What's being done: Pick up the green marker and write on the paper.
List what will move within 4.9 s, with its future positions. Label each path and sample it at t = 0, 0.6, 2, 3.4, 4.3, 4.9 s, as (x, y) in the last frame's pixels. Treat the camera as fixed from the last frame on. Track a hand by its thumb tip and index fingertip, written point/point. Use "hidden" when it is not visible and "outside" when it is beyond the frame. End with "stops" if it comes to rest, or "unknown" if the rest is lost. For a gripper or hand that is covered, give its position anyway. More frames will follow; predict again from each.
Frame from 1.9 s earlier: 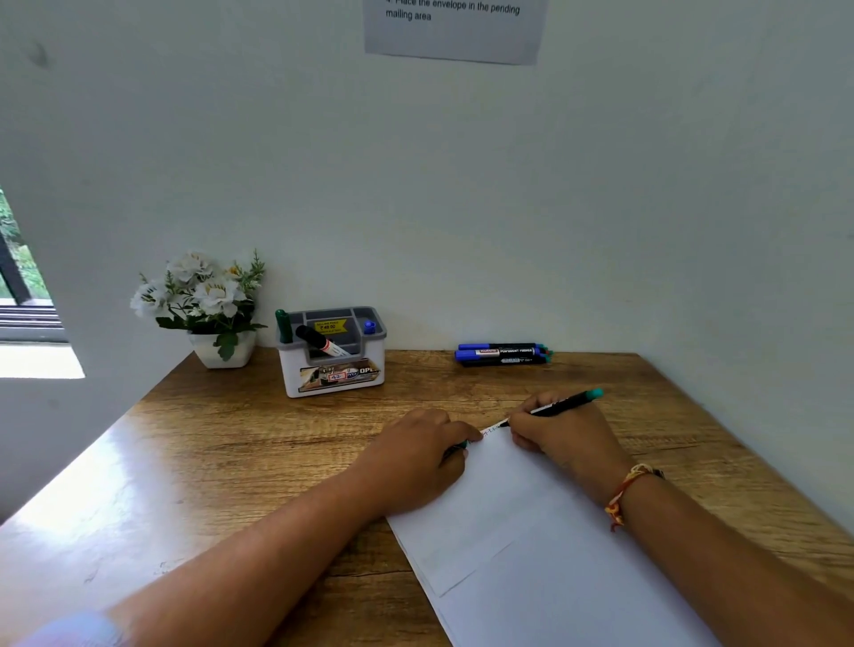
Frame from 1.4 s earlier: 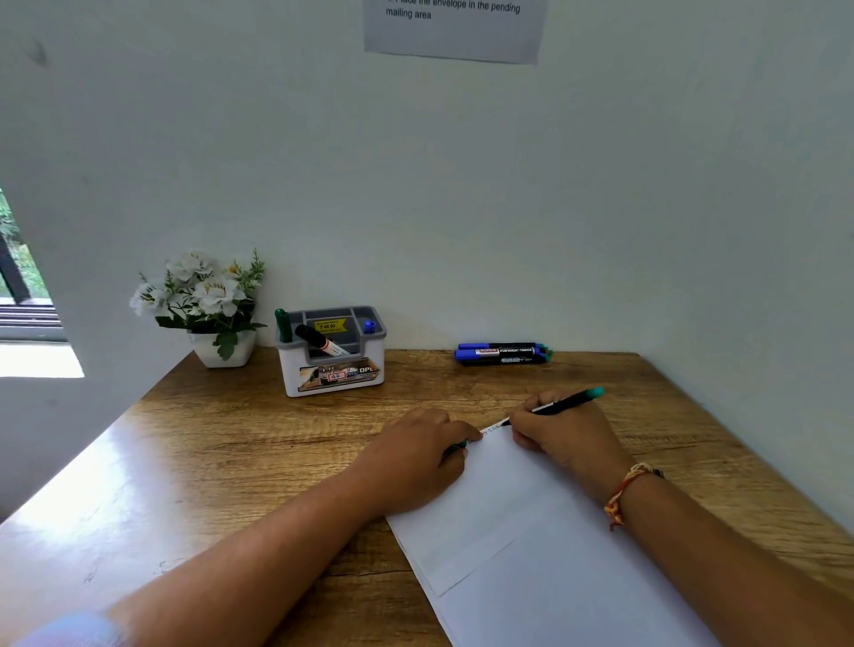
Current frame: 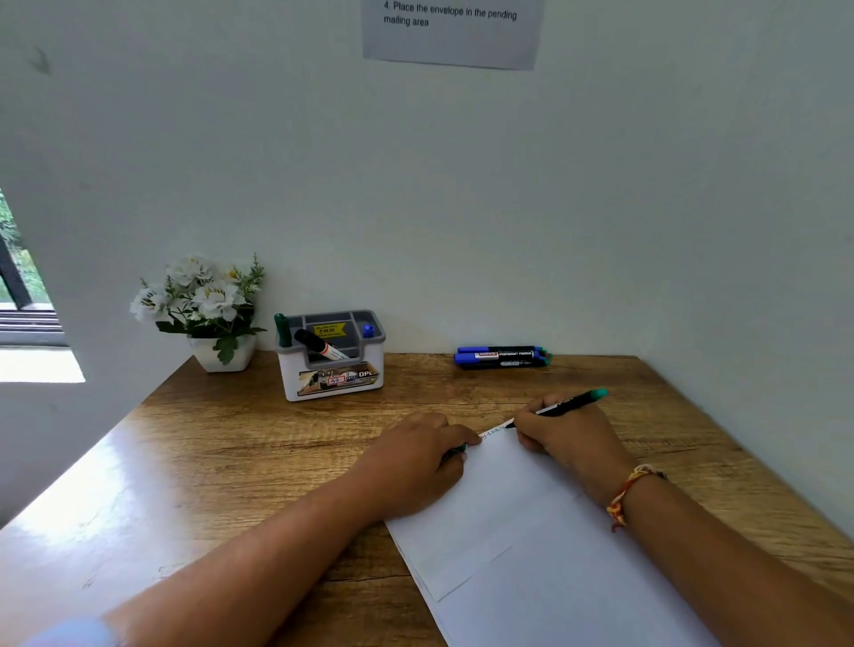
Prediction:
green marker: (560, 408) (561, 407) (571, 403) (522, 412) (364, 307) (351, 316)
left hand: (464, 445)/(482, 424) (464, 444)/(483, 425) (463, 445)/(477, 416) (476, 435)/(471, 425) (344, 317)/(350, 295) (337, 320)/(338, 304)
right hand: (521, 420)/(521, 427) (524, 420)/(524, 429) (527, 410)/(528, 419) (484, 408)/(481, 413) (481, 408)/(471, 405) (465, 434)/(462, 430)

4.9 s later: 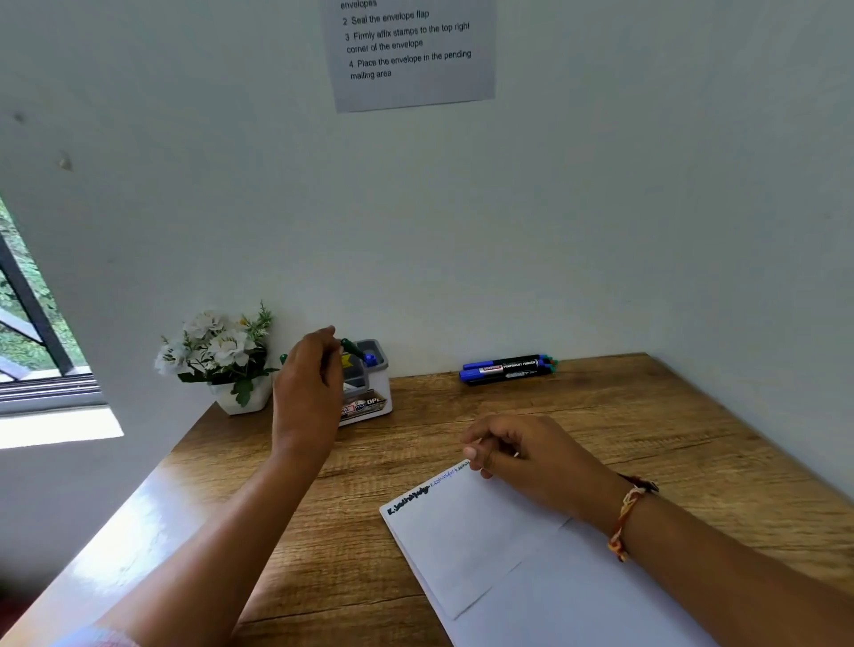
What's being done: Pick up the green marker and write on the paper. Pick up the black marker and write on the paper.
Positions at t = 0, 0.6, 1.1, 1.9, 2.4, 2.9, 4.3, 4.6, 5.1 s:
green marker: (351, 348) (369, 358) stops
black marker: hidden hidden hidden hidden (463, 388) (454, 440) (463, 492) (455, 493) (453, 495)
black marker cap: hidden hidden hidden hidden (440, 386) (406, 433) (367, 479) stops
left hand: (336, 354)/(335, 340) (414, 424)/(425, 413) (415, 427)/(423, 415) (419, 434)/(428, 420) (415, 403)/(414, 386) (424, 433)/(425, 437) (395, 504)/(406, 498) stops
right hand: (466, 451)/(464, 447) (495, 413)/(493, 411) (497, 380)/(491, 353) (500, 390)/(499, 378) (464, 389)/(460, 388) (435, 439)/(426, 443) (409, 512)/(406, 508) (409, 513)/(395, 510) (404, 525)/(405, 519)

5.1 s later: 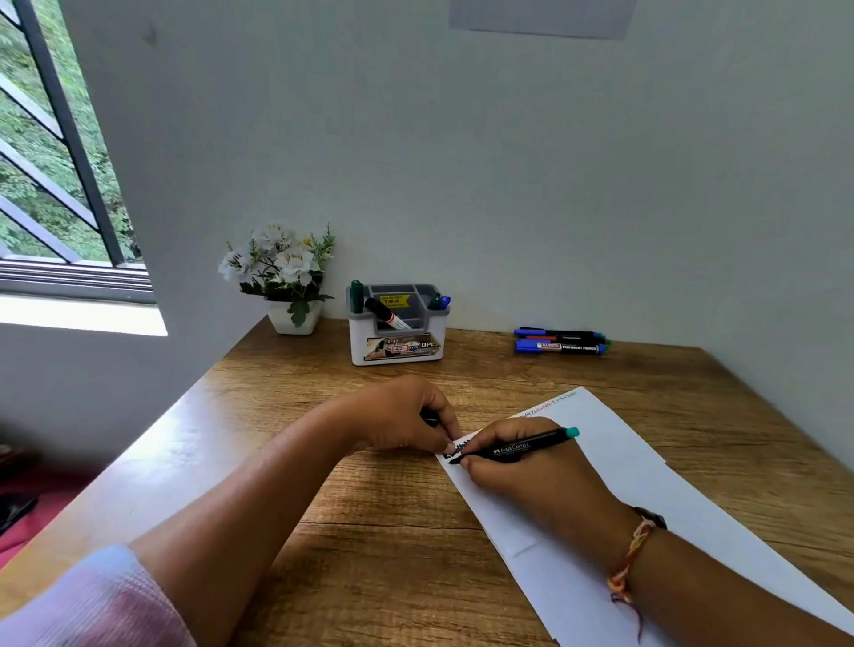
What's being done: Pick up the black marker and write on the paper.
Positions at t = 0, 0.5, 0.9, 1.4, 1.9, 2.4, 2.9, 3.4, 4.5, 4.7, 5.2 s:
black marker: (518, 446) (522, 446) (522, 444) (524, 444) (524, 440) (529, 437) (529, 440) (533, 437) stops
right hand: (465, 464)/(465, 459) (472, 460)/(463, 460) (472, 455)/(461, 455) (474, 457)/(465, 455) (476, 454)/(468, 453) (480, 453)/(474, 452) (479, 454)/(474, 452) (483, 452)/(479, 451) stops

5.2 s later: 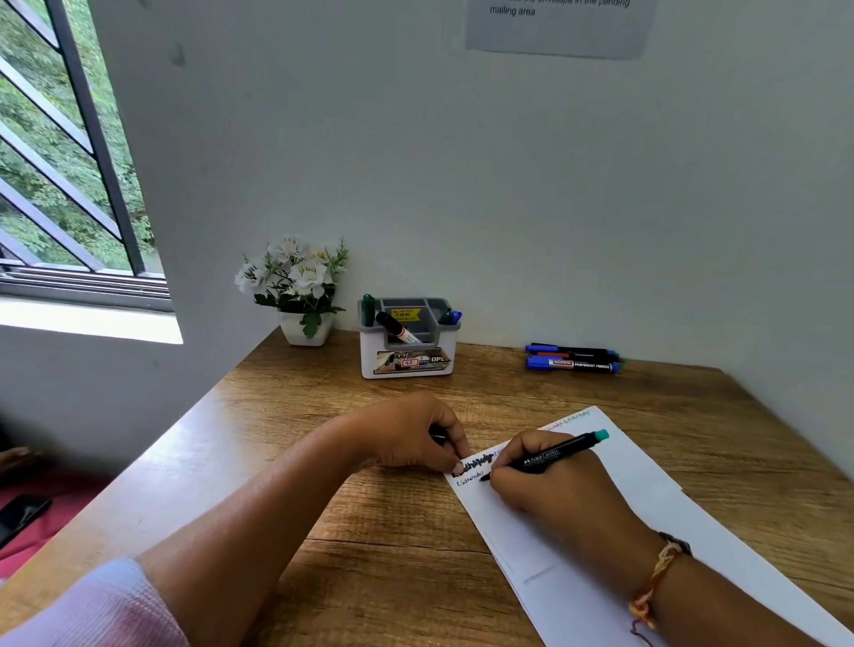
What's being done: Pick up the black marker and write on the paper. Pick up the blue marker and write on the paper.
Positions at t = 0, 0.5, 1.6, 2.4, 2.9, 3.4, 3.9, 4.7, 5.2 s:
black marker: (548, 456) (565, 440) (555, 432) (557, 420) (509, 342) (410, 295) (408, 307) (403, 325) (403, 325)
blue marker: (572, 364) (572, 364) (572, 364) (572, 364) (572, 364) (572, 364) (572, 364) (572, 364) (554, 375)
black marker cap: (439, 434) (436, 406) (467, 394) (498, 400) (475, 332) (395, 277) hidden hidden hidden
left hand: (461, 466)/(473, 458) (460, 421)/(466, 420) (465, 374)/(476, 388) (486, 384)/(486, 389) (456, 325)/(455, 321) (403, 281)/(390, 266) (408, 318)/(406, 312) (490, 415)/(490, 398) (485, 408)/(486, 392)
right hand: (496, 474)/(494, 474) (510, 445)/(506, 439) (526, 416)/(512, 398) (533, 416)/(527, 398) (558, 389)/(532, 374) (512, 420)/(505, 405) (508, 430)/(500, 411) (568, 377)/(568, 364) (561, 375)/(562, 365)

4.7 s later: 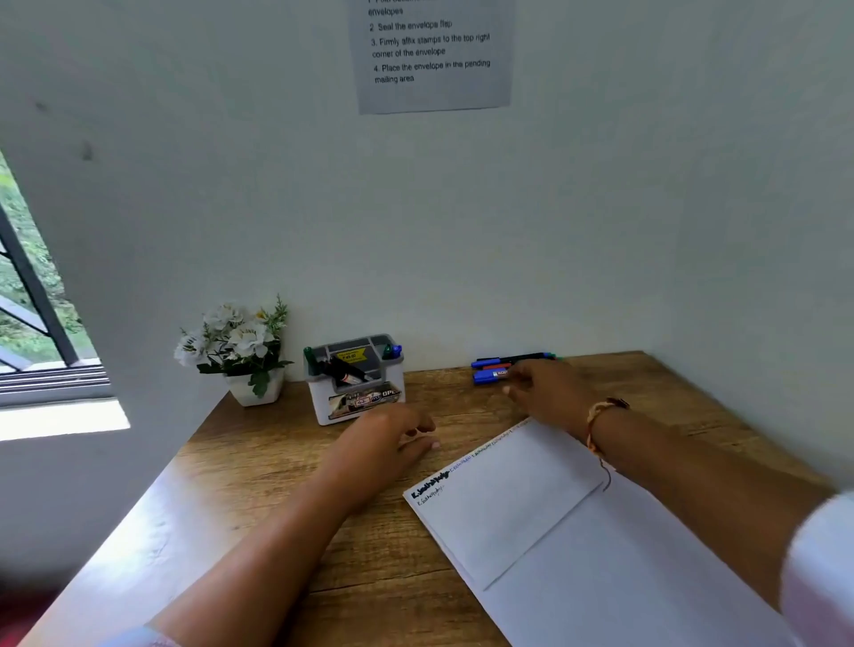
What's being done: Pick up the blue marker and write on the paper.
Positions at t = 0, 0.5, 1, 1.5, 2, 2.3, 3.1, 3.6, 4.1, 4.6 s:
blue marker: (499, 375) (499, 385) (467, 398) (481, 426) (492, 423) (513, 419) (506, 451) (497, 464) stops
blue marker cap: (483, 376) (481, 388) (433, 395) (455, 420) (463, 415) (425, 398) (415, 453) stops
left hand: (439, 437)/(438, 421) (434, 431)/(434, 416) (441, 403)/(432, 379) (465, 424)/(459, 419) (470, 422)/(466, 416) (432, 403)/(429, 394) (445, 473)/(452, 465) stops
right hand: (506, 386)/(506, 375) (505, 385)/(505, 375) (475, 400)/(474, 397) (465, 427)/(452, 414) (474, 424)/(457, 407) (498, 412)/(478, 385) (466, 464)/(451, 467) (462, 481)/(457, 482) (468, 479)/(462, 484) (467, 479)/(465, 485)

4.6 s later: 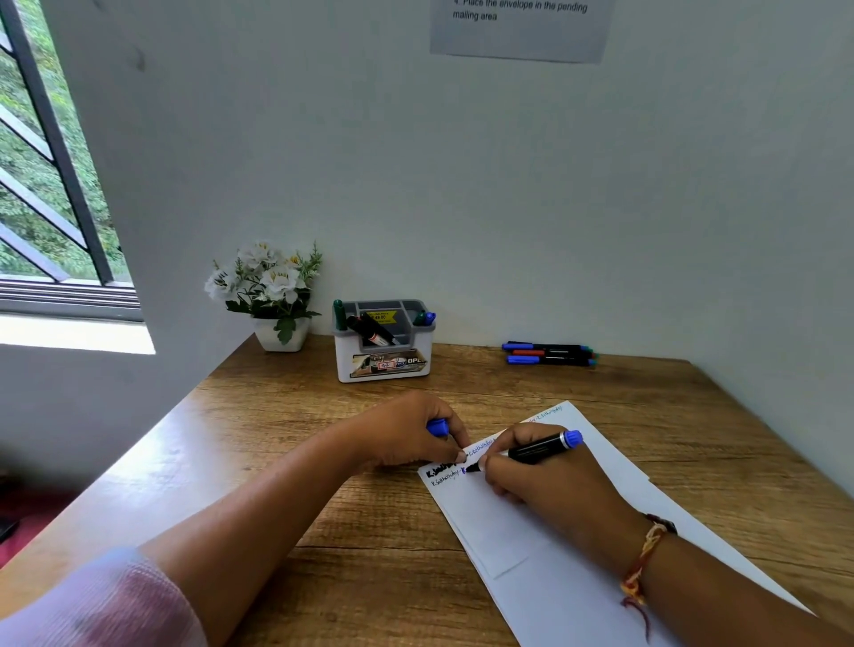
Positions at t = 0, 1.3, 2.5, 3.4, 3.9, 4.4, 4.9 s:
blue marker: (527, 452) (532, 449) (536, 448) (537, 449) (541, 447) stops
right hand: (490, 463)/(486, 468) (492, 458)/(488, 459) (496, 455)/(495, 459) (498, 455)/(497, 457) (501, 453)/(501, 457) stops

